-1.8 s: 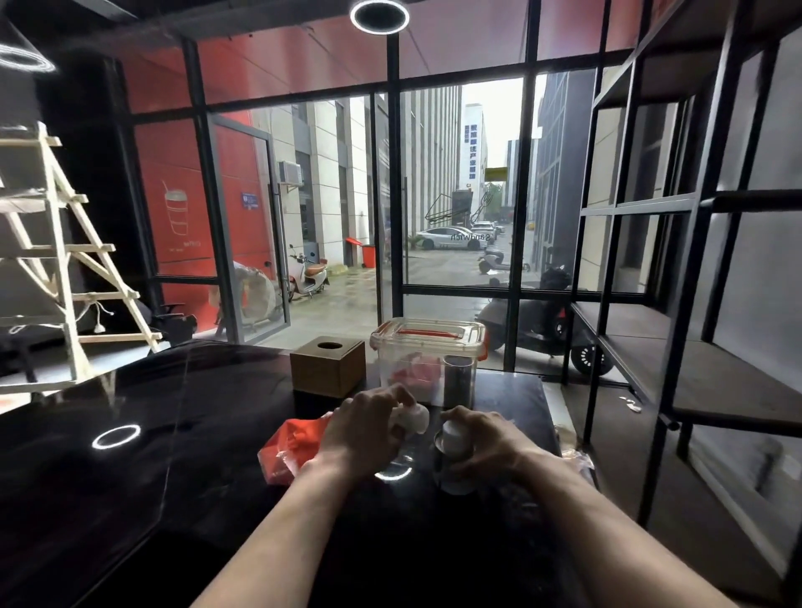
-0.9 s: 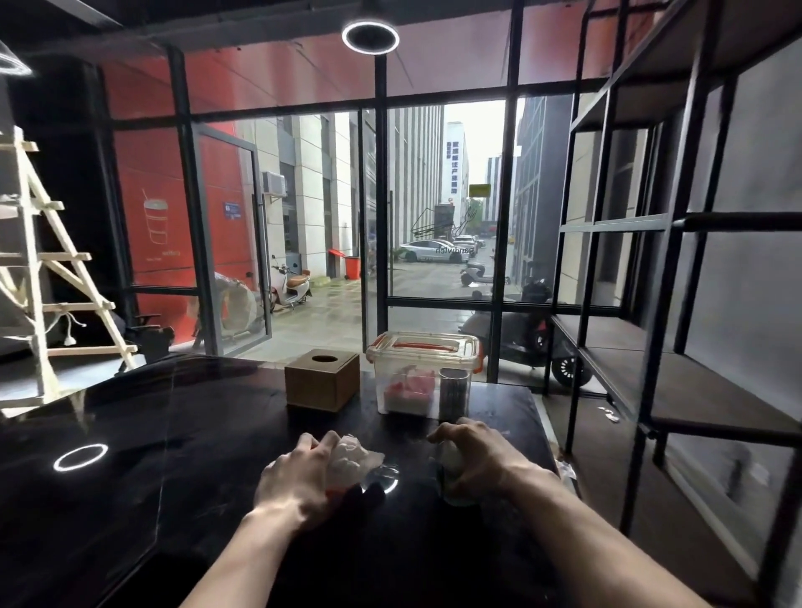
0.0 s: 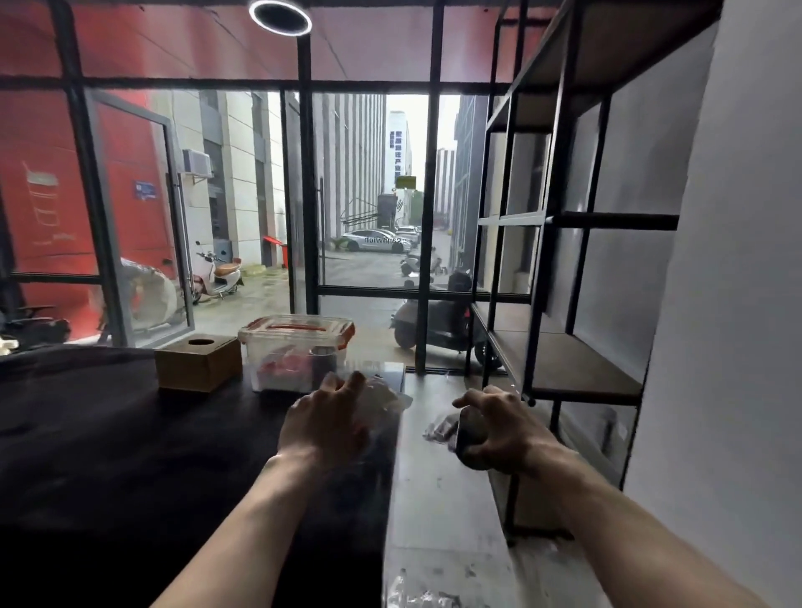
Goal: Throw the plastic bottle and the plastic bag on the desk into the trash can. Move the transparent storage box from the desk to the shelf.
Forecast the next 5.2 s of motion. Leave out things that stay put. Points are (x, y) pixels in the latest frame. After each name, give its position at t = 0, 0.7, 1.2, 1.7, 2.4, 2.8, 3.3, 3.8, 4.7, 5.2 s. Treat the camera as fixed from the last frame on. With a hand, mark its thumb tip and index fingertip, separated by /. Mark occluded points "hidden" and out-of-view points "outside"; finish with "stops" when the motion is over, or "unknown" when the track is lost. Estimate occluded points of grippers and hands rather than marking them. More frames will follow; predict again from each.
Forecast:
crumpled red and white plastic bag: (373, 401) (510, 511) outside outside hidden hidden hidden hidden hidden hidden
small clear plastic bottle: (470, 432) (597, 535) outside outside outside hidden hidden hidden hidden hidden
left hand: (370, 426)/(363, 380) (509, 540)/(494, 485) outside/(453, 596) outside outside outside outside outside/(535, 535) (495, 434)/(462, 376) (278, 304)/(255, 281)
right hand: (464, 446)/(453, 405) (594, 558)/(573, 506) outside/(519, 598) outside outside outside outside outside/(604, 560) (532, 468)/(527, 417) (346, 342)/(375, 326)

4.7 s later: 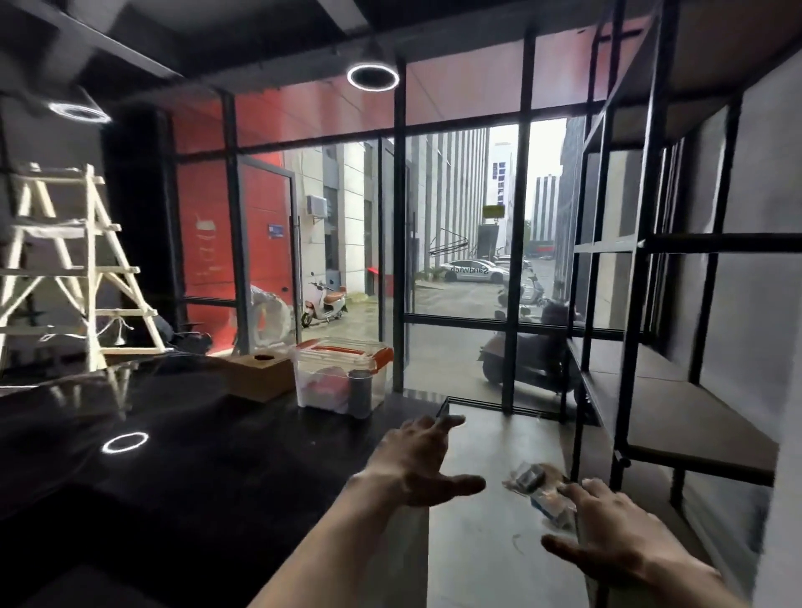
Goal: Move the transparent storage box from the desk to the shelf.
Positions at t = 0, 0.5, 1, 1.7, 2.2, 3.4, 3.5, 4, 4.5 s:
transparent storage box with orange handle: (342, 376) (342, 376) (336, 372) (385, 387) (533, 473) (608, 409) (600, 394) (560, 368) (539, 340)
left hand: (485, 482)/(465, 413) (311, 327)/(298, 305) (309, 339)/(302, 338) (356, 354)/(344, 345) (487, 419)/(460, 408) (576, 379)/(553, 372) (571, 370)/(549, 364) (543, 348)/(526, 346) (528, 324)/(515, 325)
right hand: (535, 533)/(549, 472) (368, 367)/(404, 353) (364, 353)/(388, 354) (429, 372)/(451, 370) (614, 449)/(631, 445) (656, 390)/(666, 388) (645, 376)/(655, 375) (588, 355)/(594, 356) (560, 331)/(563, 332)

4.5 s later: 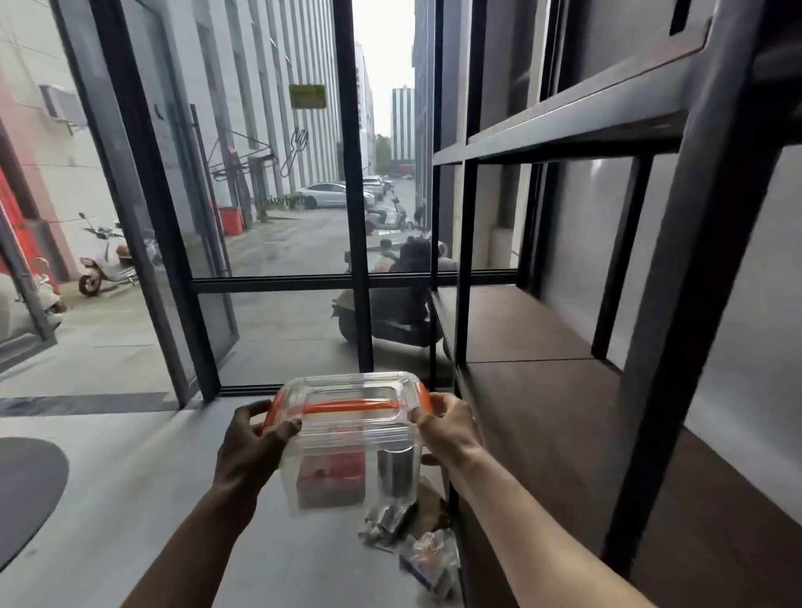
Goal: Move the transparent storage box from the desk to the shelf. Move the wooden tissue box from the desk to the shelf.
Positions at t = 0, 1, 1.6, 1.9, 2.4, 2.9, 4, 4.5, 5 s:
transparent storage box with orange handle: (352, 440) (471, 337) (523, 375) (521, 380) stops
left hand: (303, 417)/(276, 402) (450, 321)/(447, 310) (500, 360)/(508, 348) (501, 364)/(512, 354) (503, 352)/(515, 344) (478, 328)/(518, 317) (265, 462)/(307, 503) outside outside
right hand: (408, 405)/(418, 395) (502, 338)/(509, 339) (538, 378)/(543, 381) (524, 375)/(529, 383) (520, 361)/(547, 381) (491, 344)/(534, 345) (196, 502)/(136, 573) outside outside

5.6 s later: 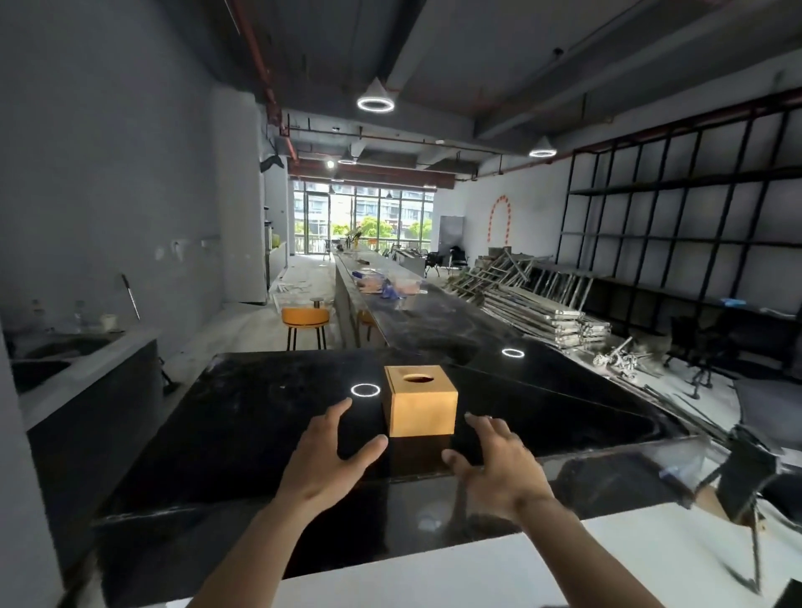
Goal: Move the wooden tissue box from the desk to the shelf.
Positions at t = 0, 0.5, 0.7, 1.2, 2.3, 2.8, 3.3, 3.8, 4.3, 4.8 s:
wooden tissue box: (420, 400) (420, 400) (420, 401) (356, 409) hidden hidden hidden hidden hidden hidden
left hand: (386, 437)/(352, 395) (394, 366)/(362, 367) (408, 379)/(391, 377) (341, 399)/(327, 388) unknown
right hand: (445, 449)/(467, 411) (442, 372)/(460, 369) (436, 376)/(444, 375) (373, 383)/(380, 374) unknown

